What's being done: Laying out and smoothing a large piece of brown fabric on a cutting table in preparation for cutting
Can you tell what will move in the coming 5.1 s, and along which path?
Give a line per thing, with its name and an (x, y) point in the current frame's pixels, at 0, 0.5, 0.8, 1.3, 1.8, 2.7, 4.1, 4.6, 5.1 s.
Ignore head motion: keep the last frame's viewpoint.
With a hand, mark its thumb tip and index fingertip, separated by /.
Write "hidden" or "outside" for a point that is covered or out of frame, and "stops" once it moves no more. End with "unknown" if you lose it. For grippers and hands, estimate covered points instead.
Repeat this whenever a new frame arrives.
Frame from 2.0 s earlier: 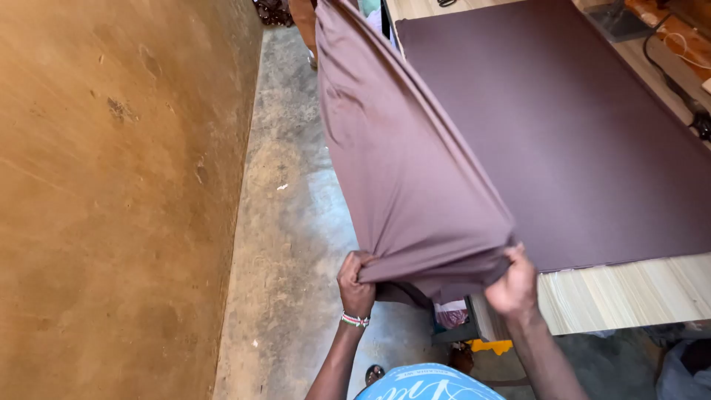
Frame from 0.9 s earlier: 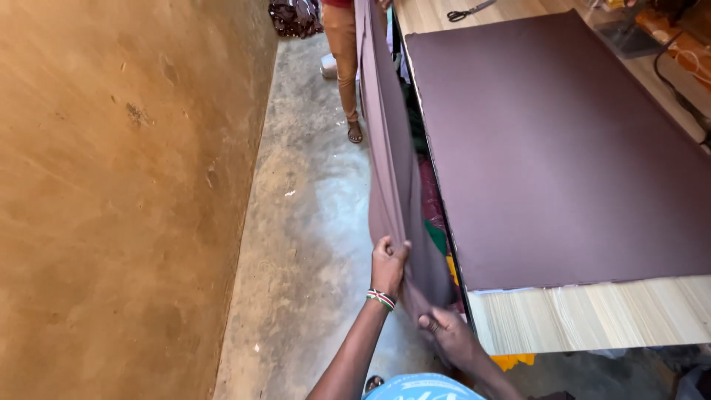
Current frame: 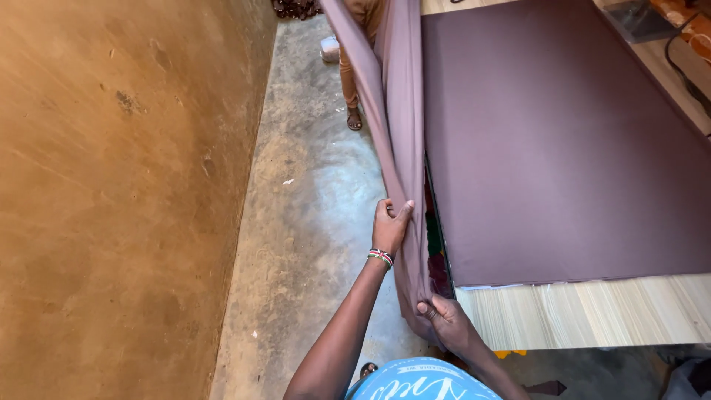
large brown fabric sheet: (400, 139) (397, 145) (399, 155) (391, 148) (386, 141) (379, 182) (247, 201) (194, 179) (320, 168)
left hand: (411, 202)/(397, 203) (413, 259)/(405, 247) (369, 245)/(367, 235) (392, 240)/(394, 243) (393, 251)/(395, 257) (386, 275)/(390, 275) (73, 229)/(89, 245) unknown
right hand: (420, 305)/(432, 319) (441, 252)/(431, 246) (450, 217)/(446, 214) (406, 263)/(411, 266) (402, 267)/(403, 267) (394, 289)/(394, 287) (373, 212)/(382, 195) (398, 269)/(400, 274) (550, 252)/(566, 254)

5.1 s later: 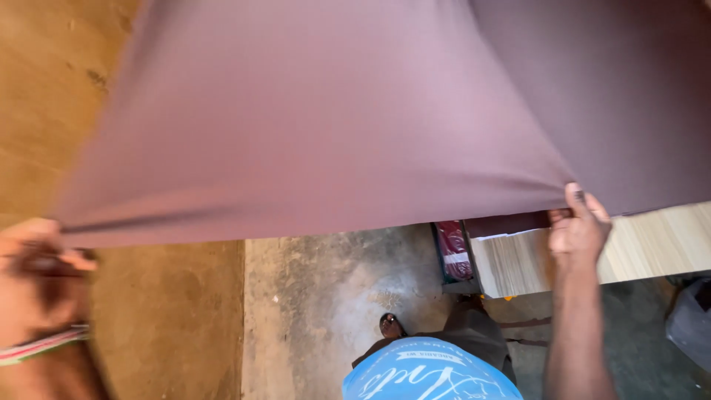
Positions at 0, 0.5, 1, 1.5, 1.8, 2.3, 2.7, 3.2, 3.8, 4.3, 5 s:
large brown fabric sheet: (317, 122) (542, 87) (585, 78) (590, 96) (593, 106) (591, 117) (588, 122) (584, 89) (582, 72) (578, 76) (570, 83)
left hand: (92, 237)/(90, 227) (381, 229)/(382, 230) (449, 202)/(448, 204) (447, 205)/(446, 206) (453, 216)/(452, 217) (463, 221)/(463, 223) (460, 224)/(460, 227) (458, 224)/(457, 229) (466, 222)/(467, 226) (469, 220)/(471, 225) (464, 221)/(464, 227)
right hand: (569, 187)/(585, 188) outside outside outside outside outside outside outside outside outside outside

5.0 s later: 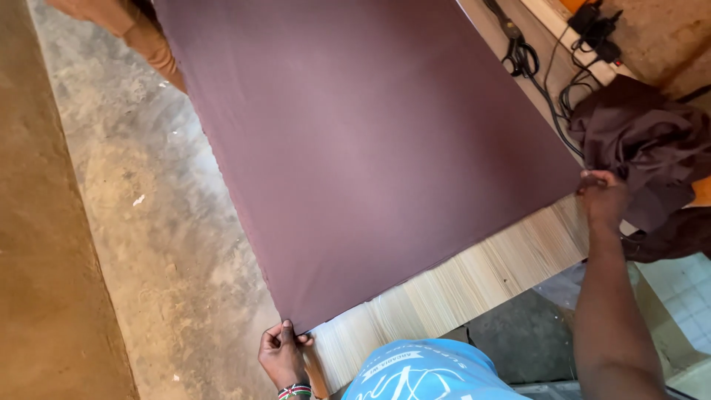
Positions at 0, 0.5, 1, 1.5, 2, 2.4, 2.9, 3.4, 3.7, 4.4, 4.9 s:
large brown fabric sheet: (361, 133) (370, 125) (367, 123) (365, 118) (366, 111) (363, 109) (369, 98) stops
left hand: (285, 322)/(287, 327) (285, 321)/(289, 327) (286, 323)/(288, 329) (287, 324)/(287, 329) (298, 315)/(289, 322) (295, 317)/(288, 322) (296, 313)/(288, 318) stops
right hand: (585, 177)/(583, 178) (583, 175)/(589, 176) (524, 189)/(539, 172) (370, 272)/(370, 253) (332, 307)/(334, 290) stops

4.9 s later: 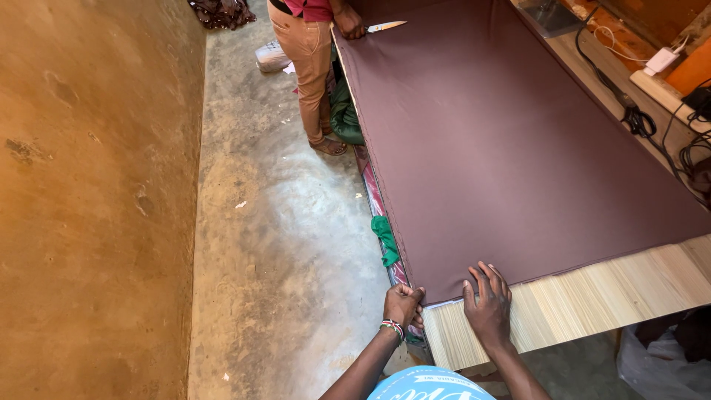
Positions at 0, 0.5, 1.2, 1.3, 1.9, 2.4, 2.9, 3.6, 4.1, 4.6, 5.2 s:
left hand: (422, 288)/(413, 295) (422, 287)/(413, 296) (416, 273)/(406, 283) (416, 261)/(402, 268) (425, 240)/(391, 239) (424, 243)/(391, 240) (421, 255)/(385, 250) (425, 241)/(391, 240) stops
right hand: (468, 285)/(471, 269) (467, 284)/(471, 269) (468, 283)/(471, 268) (468, 283)/(471, 268) (487, 268)/(489, 254) (539, 161)/(547, 148) (594, 121)/(604, 120) (627, 252)/(647, 246) (540, 287)/(557, 277) (534, 288)/(561, 269) (533, 289)/(556, 274)

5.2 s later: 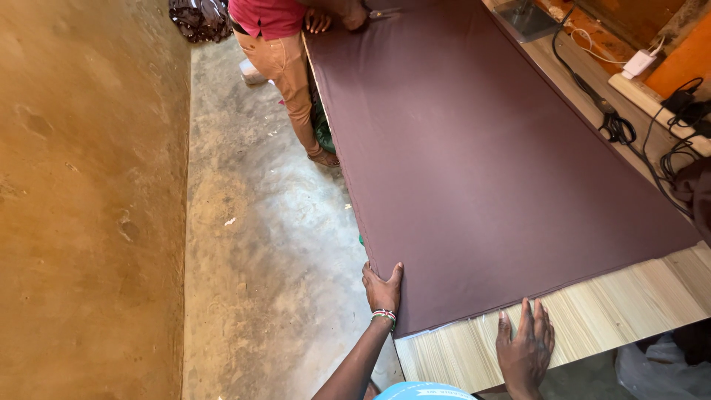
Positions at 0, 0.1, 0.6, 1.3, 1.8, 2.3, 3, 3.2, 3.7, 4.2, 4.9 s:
left hand: (399, 265)/(367, 262) (399, 264)/(367, 263) (399, 265)/(366, 263) (400, 265)/(367, 263) (400, 264)/(367, 263) (399, 264)/(367, 263) (402, 265)/(370, 263) (401, 266)/(369, 264) (399, 304)/(369, 288) (369, 320)/(368, 318) (378, 310)/(376, 310)
right hand: (503, 317)/(526, 300) (503, 317)/(527, 300) (503, 317)/(528, 300) (504, 317)/(530, 300) (503, 316)/(529, 300) (504, 316)/(529, 300) (508, 314)/(527, 299) (505, 316)/(525, 300) (411, 338)/(431, 311) (394, 351)/(413, 324) (407, 349)/(425, 325)

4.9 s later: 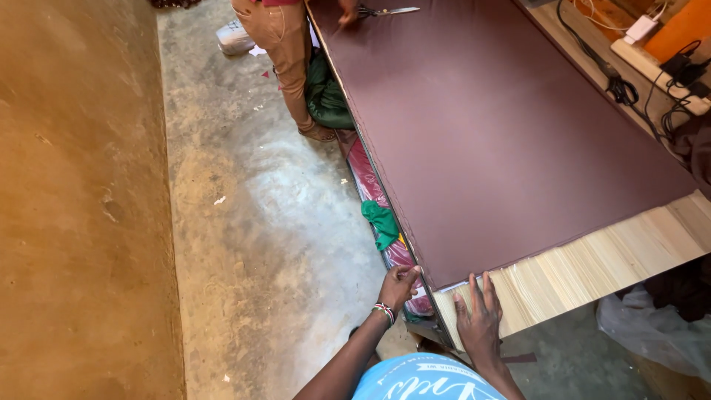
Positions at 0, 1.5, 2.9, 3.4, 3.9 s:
left hand: (418, 267)/(412, 269) (441, 271)/(422, 263) stops
right hand: (456, 299)/(471, 276) (471, 276)/(486, 258) stops

